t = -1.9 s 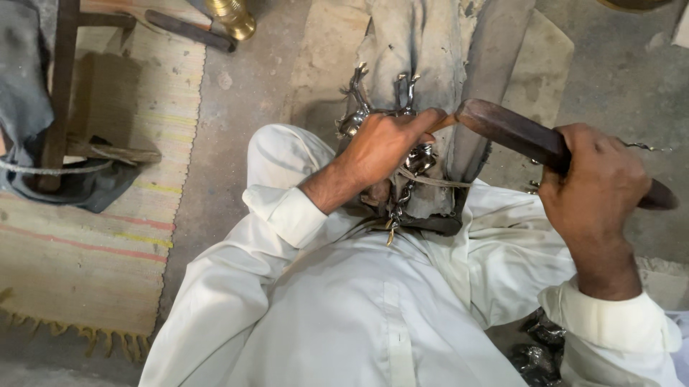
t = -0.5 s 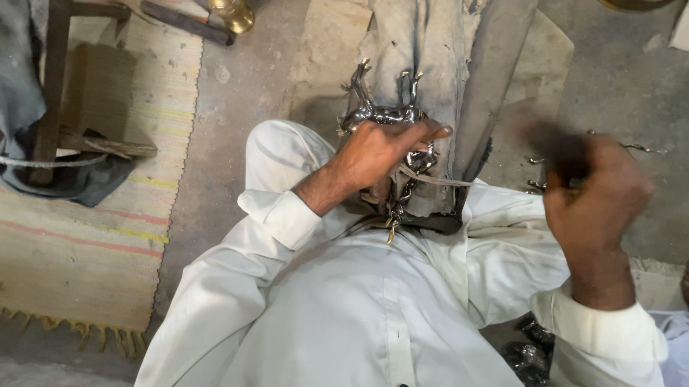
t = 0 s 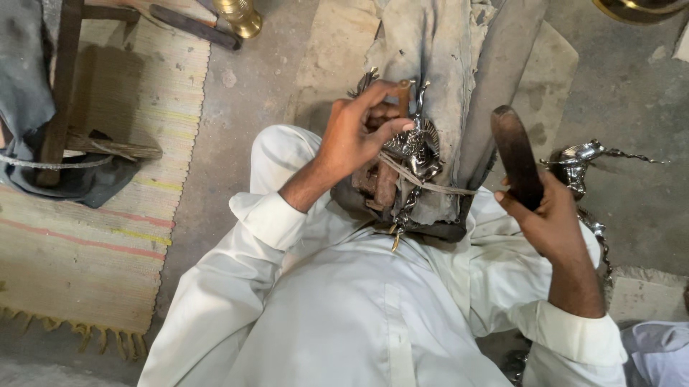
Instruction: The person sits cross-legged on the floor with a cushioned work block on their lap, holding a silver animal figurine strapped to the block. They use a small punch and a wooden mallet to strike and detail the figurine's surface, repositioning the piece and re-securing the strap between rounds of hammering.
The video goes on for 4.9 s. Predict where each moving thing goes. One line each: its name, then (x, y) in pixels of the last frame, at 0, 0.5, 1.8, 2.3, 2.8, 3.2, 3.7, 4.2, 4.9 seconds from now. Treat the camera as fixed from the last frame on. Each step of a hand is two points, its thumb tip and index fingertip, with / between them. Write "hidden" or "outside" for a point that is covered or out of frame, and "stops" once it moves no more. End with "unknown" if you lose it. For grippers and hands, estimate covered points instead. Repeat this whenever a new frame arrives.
dark wooden mallet stick: (525, 177) (519, 177) (573, 135) (573, 139) (573, 144) (592, 133) (593, 145) (587, 157) (565, 167)
small orange-brown punch: (404, 102) (440, 100) (443, 115) (446, 120) (447, 123) (447, 120) (445, 126) (443, 136) (438, 144)
left hand: (410, 123)/(404, 90) (434, 124)/(445, 86) (440, 132)/(449, 101) (437, 133)/(447, 108) (434, 135)/(446, 108) (433, 139)/(445, 109) (435, 143)/(445, 116) (432, 146)/(443, 123) (415, 162)/(440, 137)
right hand: (498, 195)/(509, 182) (496, 191)/(511, 179) (568, 150)/(578, 128) (564, 148)/(582, 131) (558, 154)/(574, 129) (560, 147)/(586, 133) (561, 151)/(583, 148) (556, 164)/(571, 153) (554, 178)/(565, 161)

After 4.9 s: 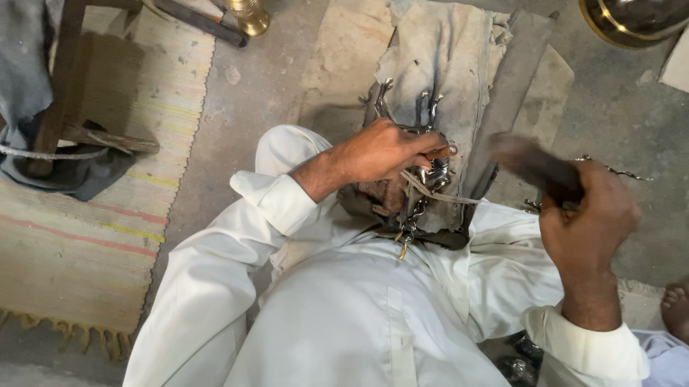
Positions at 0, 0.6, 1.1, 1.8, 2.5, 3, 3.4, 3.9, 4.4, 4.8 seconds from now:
dark wooden mallet stick: (562, 181) (511, 197) (512, 205) (538, 203) (547, 204) (553, 200) (541, 204) (524, 207) (523, 203) (526, 208)
small orange-brown punch: (440, 153) (444, 132) (468, 154) stops
left hand: (417, 169)/(443, 145) (441, 155)/(449, 118) (453, 173)/(473, 141) (453, 174)/(467, 148) stops
right hand: (551, 191)/(562, 175) (486, 212)/(494, 197) (488, 213)/(499, 202) (528, 203)/(547, 187) (525, 207)/(546, 195) (518, 206)/(540, 197) (514, 207)/(534, 200) (509, 213)/(527, 203) (510, 207)/(531, 194) (505, 211)/(525, 202)

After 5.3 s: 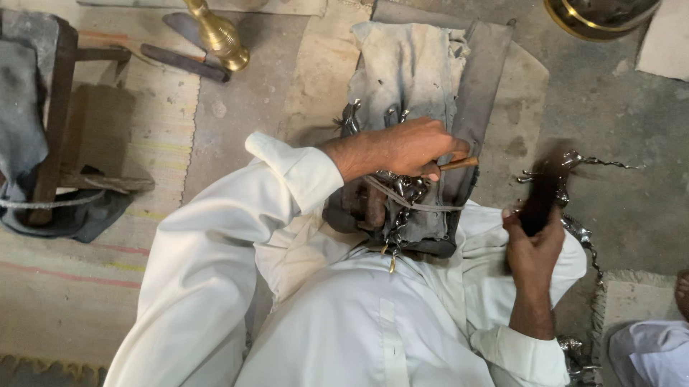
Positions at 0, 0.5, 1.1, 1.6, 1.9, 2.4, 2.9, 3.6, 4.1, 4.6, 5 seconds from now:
dark wooden mallet stick: (536, 210) (529, 217) (500, 220) (501, 222) (524, 223) (515, 229) (496, 224) (499, 220) (502, 223) (515, 230) (507, 231)
right hand: (500, 212)/(520, 205) (488, 224)/(508, 212) (486, 232)/(504, 220) (482, 227)/(509, 208) (489, 225)/(515, 212) (482, 231)/(501, 220) (480, 236)/(499, 224) (482, 230)/(507, 216) (479, 228)/(499, 218) (476, 233)/(495, 224) (477, 236)/(499, 226)

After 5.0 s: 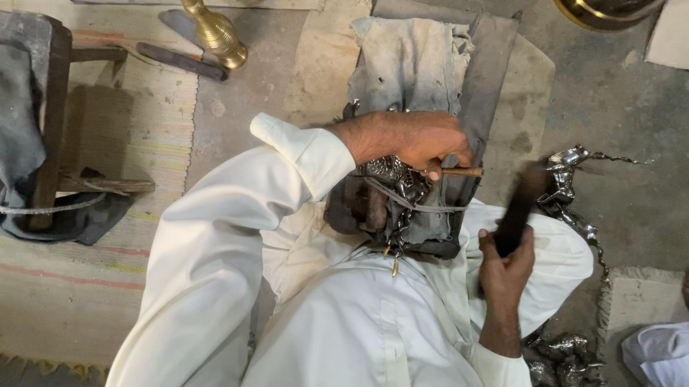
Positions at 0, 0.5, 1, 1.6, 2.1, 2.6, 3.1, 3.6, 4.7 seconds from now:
dark wooden mallet stick: (511, 228) (523, 232) (487, 227) (528, 196) (512, 186) (534, 167) (558, 160) (552, 166) (541, 158)
small orange-brown punch: (456, 171) (458, 169) (437, 131) (452, 146) (433, 152) (434, 151) (437, 153) (440, 152) (434, 152)
left hand: (431, 178)/(457, 167) (431, 178)/(453, 165) (428, 155)/(440, 122) (438, 162)/(457, 133) (424, 168)/(436, 139) (426, 166)/(434, 139) (425, 167)/(436, 142) (430, 168)/(441, 141) (430, 170)/(433, 142)
right hand: (481, 233)/(503, 223) (488, 229)/(508, 220) (464, 236)/(473, 221) (497, 200)/(515, 188) (486, 192)/(501, 179) (516, 167)/(527, 156) (530, 165)/(543, 158) (532, 168)/(543, 159) (518, 163)/(534, 157)

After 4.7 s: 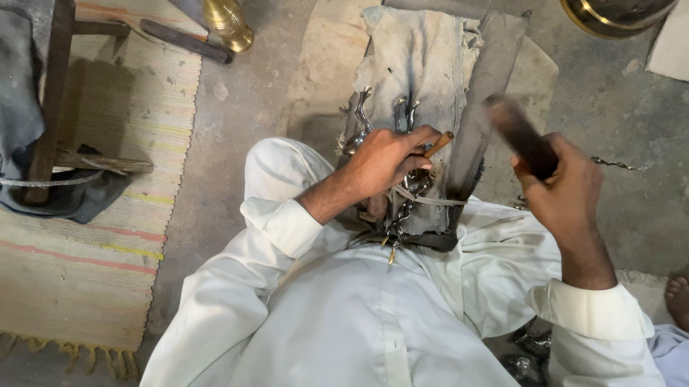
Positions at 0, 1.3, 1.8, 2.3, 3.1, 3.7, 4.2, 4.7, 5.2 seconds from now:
dark wooden mallet stick: (540, 159) (561, 147) (551, 162) (555, 143) (563, 141) (537, 164) (528, 147) (556, 120) (545, 112)
small orange-brown punch: (436, 147) (440, 147) (434, 140) (435, 150) (437, 150) (419, 140) (413, 150) stops
left hand: (431, 164)/(435, 137) (433, 165)/(439, 137) (434, 158)/(436, 130) (433, 167)/(430, 142) (432, 167)/(432, 141) (422, 155)/(420, 124) (415, 160)/(408, 144) stops
right hand: (518, 163)/(533, 158) (545, 168)/(554, 153) (544, 177)/(545, 154) (531, 153)/(546, 145) (544, 160)/(553, 146) (525, 175)/(535, 158) (519, 153)/(524, 142) (543, 128)/(538, 109) (544, 132)/(543, 111)

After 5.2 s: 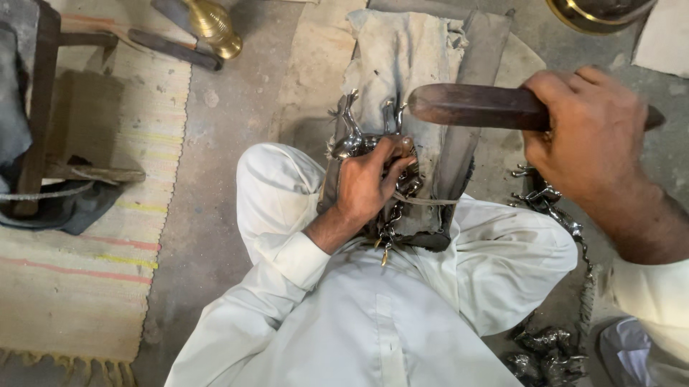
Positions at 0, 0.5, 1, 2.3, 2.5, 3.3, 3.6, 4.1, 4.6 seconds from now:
dark wooden mallet stick: (533, 110) (549, 118) (553, 129) (463, 238) (461, 238) (485, 236) (479, 239) (491, 240) (522, 241)
small orange-brown punch: (404, 148) (403, 147) (405, 150) (442, 169) (441, 174) stops
left hand: (408, 159)/(399, 144) (407, 158)/(402, 136) (407, 160)/(403, 141) (421, 181)/(447, 165) (418, 185)/(446, 168) (419, 189)/(444, 172) (418, 186)/(442, 170) (418, 186)/(446, 172) (415, 186)/(438, 172)
right hand: (533, 129)/(530, 108) (533, 128)/(531, 109) (543, 135)/(539, 119) (443, 245)/(450, 227) (440, 243)/(449, 228) (468, 236)/(492, 223) (461, 240)/(486, 226) (467, 238)/(491, 228) (476, 237)/(498, 229)

